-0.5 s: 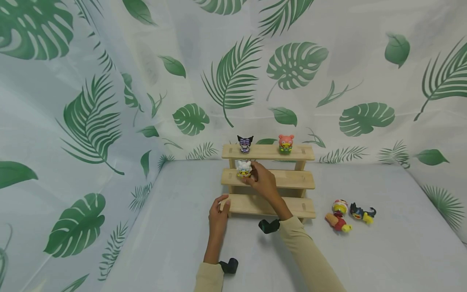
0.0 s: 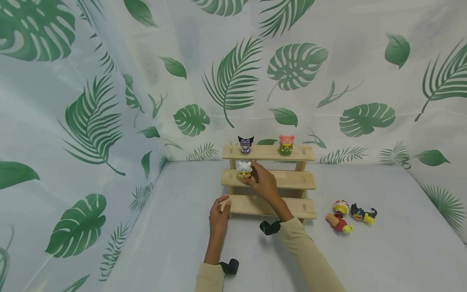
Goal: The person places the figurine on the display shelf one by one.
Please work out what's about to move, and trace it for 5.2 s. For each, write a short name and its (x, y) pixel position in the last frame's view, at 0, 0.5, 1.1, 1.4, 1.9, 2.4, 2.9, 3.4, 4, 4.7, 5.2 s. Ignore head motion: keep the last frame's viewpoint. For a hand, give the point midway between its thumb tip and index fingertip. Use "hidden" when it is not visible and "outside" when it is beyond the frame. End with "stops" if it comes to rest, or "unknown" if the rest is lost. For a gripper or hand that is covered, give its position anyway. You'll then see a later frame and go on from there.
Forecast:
right hand: (253, 172) (254, 172) (254, 172) (254, 171) (254, 172) (255, 172) (255, 173) (270, 180) (321, 204) (364, 221) (351, 221)

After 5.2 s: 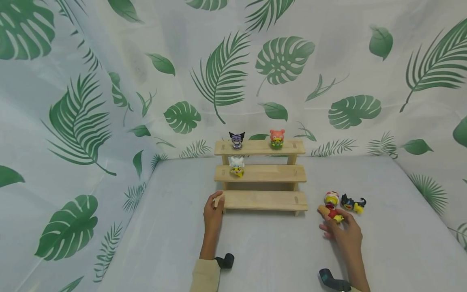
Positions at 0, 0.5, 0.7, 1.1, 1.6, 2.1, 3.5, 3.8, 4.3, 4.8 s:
red figurine with yellow top: (331, 213) (336, 212) (336, 209) (332, 209) (327, 202) (315, 181) (277, 166) stops
right hand: (341, 211) (343, 208) (341, 204) (336, 204) (334, 197) (317, 175) (281, 165) (281, 166) stops

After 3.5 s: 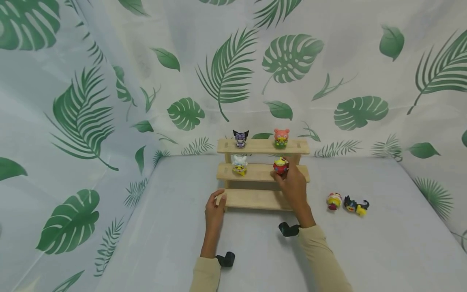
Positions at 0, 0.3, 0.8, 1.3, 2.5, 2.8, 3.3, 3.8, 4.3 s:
right hand: (285, 164) (285, 166) (286, 169) (286, 169) (287, 170) (290, 170) (301, 174) (337, 182) (370, 202)

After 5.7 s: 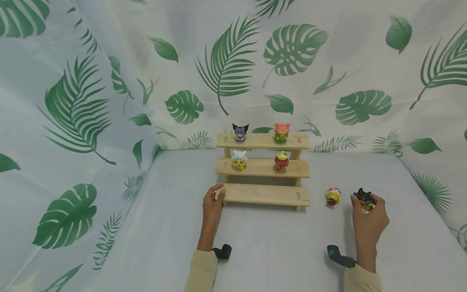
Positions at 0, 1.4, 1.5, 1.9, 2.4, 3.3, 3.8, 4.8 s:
black-hooded yellow figurine: (364, 199) (254, 187) (251, 187) (241, 186) (238, 187) stops
left hand: (232, 187) (226, 172) (228, 172) (228, 173) stops
right hand: (369, 195) (260, 187) (257, 187) (248, 187) stops

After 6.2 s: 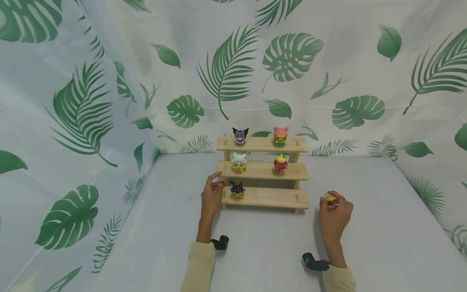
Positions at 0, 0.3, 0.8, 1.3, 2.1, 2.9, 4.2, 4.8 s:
pink and white bear-hat figurine: (331, 198) (331, 198) (331, 198) (331, 197) (333, 199) (335, 199) (334, 196) (317, 196)
right hand: (333, 195) (347, 198) (343, 195) (340, 194) (343, 197) (347, 199) (337, 194) (322, 194)

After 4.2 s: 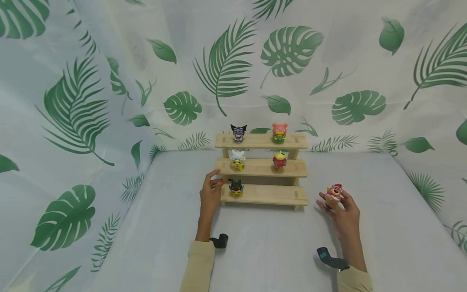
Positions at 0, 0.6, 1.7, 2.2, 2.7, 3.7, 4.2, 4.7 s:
pink and white bear-hat figurine: (333, 194) (316, 193) (290, 188) (284, 188) stops
right hand: (337, 191) (321, 191) (297, 185) (290, 186) stops

